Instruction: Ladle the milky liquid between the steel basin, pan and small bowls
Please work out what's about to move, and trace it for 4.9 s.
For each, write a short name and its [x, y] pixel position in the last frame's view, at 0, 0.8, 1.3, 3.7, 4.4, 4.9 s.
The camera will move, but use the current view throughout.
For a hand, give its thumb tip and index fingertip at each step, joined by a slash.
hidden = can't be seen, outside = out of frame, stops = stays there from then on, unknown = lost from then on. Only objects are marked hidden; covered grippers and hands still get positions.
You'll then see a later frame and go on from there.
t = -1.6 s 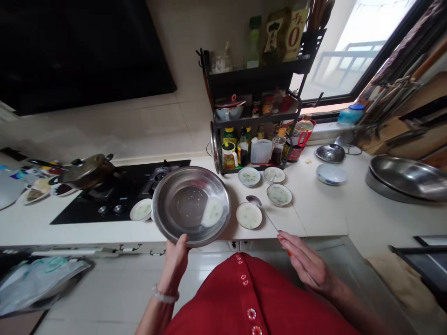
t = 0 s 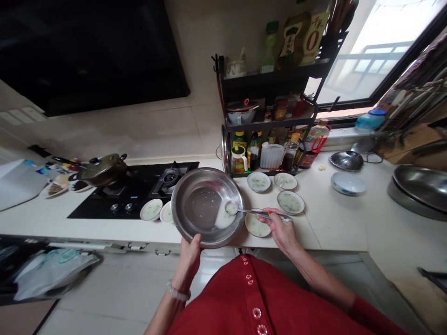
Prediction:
steel basin: [207, 207] [204, 207] [201, 206] [210, 203] [208, 201] [216, 198]
long-handled steel ladle: [257, 212] [269, 219] [293, 229] [258, 209] [261, 210] [290, 211]
right hand: [268, 210]/[266, 211] [283, 217]/[281, 217] [306, 229]/[300, 228] [268, 207]/[265, 208] [273, 208]/[272, 209] [304, 210]/[303, 210]

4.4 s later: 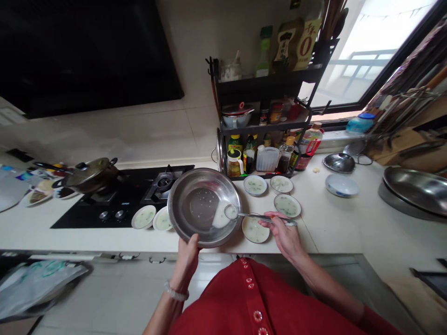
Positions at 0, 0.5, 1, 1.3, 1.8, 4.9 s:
steel basin: [204, 207] [212, 204] [221, 201] [219, 203] [218, 207] [209, 213]
long-handled steel ladle: [258, 217] [287, 218] [329, 218] [320, 215] [329, 224] [261, 220]
left hand: [199, 235]/[199, 229] [207, 232]/[206, 226] [216, 228]/[214, 224] [214, 230]/[212, 226] [213, 234]/[211, 230] [199, 242]/[201, 234]
right hand: [271, 214]/[269, 215] [302, 217]/[300, 216] [340, 221]/[334, 219] [333, 238]/[324, 226] [345, 229]/[343, 229] [273, 217]/[271, 218]

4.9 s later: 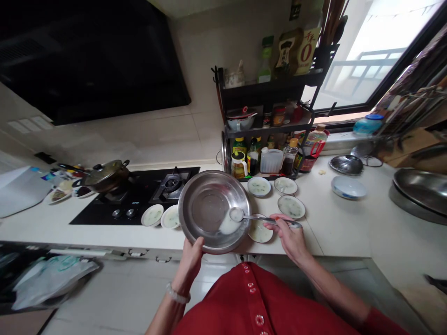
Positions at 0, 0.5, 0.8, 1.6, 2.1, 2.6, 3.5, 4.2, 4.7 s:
steel basin: [214, 211] [213, 213] [211, 212] [206, 210] [211, 210] [222, 206] [242, 201] [239, 194] [237, 194]
long-handled steel ladle: [263, 219] [272, 222] [290, 228] [290, 237] [289, 230] [269, 222] [307, 218] [326, 220] [330, 224]
right hand: [275, 216]/[273, 217] [285, 219]/[284, 220] [306, 227]/[303, 227] [314, 273]/[301, 260] [308, 236]/[301, 232] [280, 224]/[275, 222] [325, 217]/[322, 218] [339, 232]/[330, 224] [346, 234]/[340, 228]

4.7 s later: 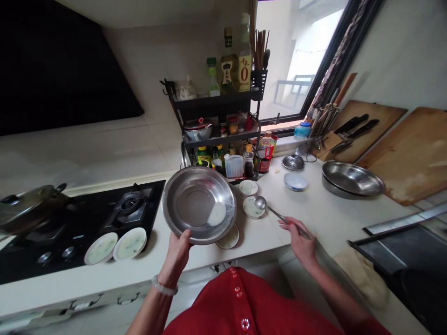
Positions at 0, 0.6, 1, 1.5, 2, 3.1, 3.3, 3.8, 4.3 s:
steel basin: [199, 205] [210, 203] [208, 202] [205, 203] [200, 204] [209, 203] [209, 205] [206, 206] [202, 204]
long-handled steel ladle: [280, 217] [248, 218] [254, 212] [264, 199] [265, 188] [247, 212] [253, 214] [271, 208] [274, 210]
left hand: [193, 232]/[192, 225] [202, 230]/[201, 221] [200, 230]/[200, 221] [199, 227]/[198, 220] [195, 228]/[193, 221] [200, 229]/[200, 222] [201, 230]/[200, 224] [198, 233]/[198, 226] [194, 231]/[194, 225]
right hand: [291, 223]/[287, 219] [259, 222]/[253, 219] [266, 208]/[264, 210] [276, 196]/[275, 197] [271, 193]/[268, 190] [257, 216]/[252, 214] [264, 210]/[262, 212] [284, 206]/[283, 207] [285, 228]/[277, 220]

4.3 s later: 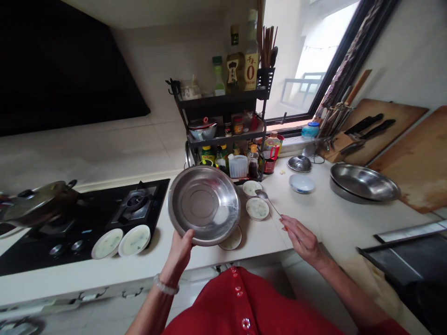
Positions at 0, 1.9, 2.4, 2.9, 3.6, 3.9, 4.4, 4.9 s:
steel basin: [204, 205] hidden [189, 210] [241, 182] [265, 187] [262, 185] [260, 184] [250, 180]
long-handled steel ladle: [278, 213] [262, 235] [266, 235] [269, 204] [271, 209] [275, 221] [274, 215] [275, 223]
right hand: [289, 232]/[280, 224] [275, 235]/[270, 233] [282, 242]/[275, 236] [282, 217]/[275, 211] [285, 231]/[272, 224] [289, 242]/[276, 234] stops

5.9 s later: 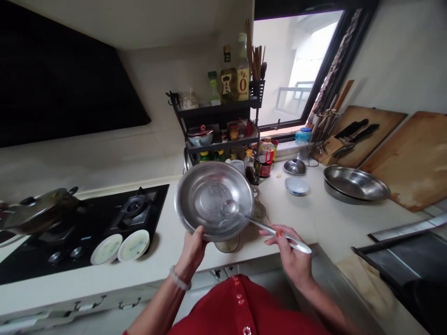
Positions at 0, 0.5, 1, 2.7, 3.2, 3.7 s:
steel basin: [211, 205] [185, 232] [187, 229] [191, 207] stops
long-handled steel ladle: [263, 226] [210, 241] [201, 248] hidden hidden hidden
long-handled steel wok: [423, 303] hidden hidden hidden hidden [424, 270]
right hand: [279, 232]/[273, 228] [212, 242]/[209, 242] [199, 267]/[198, 256] unknown

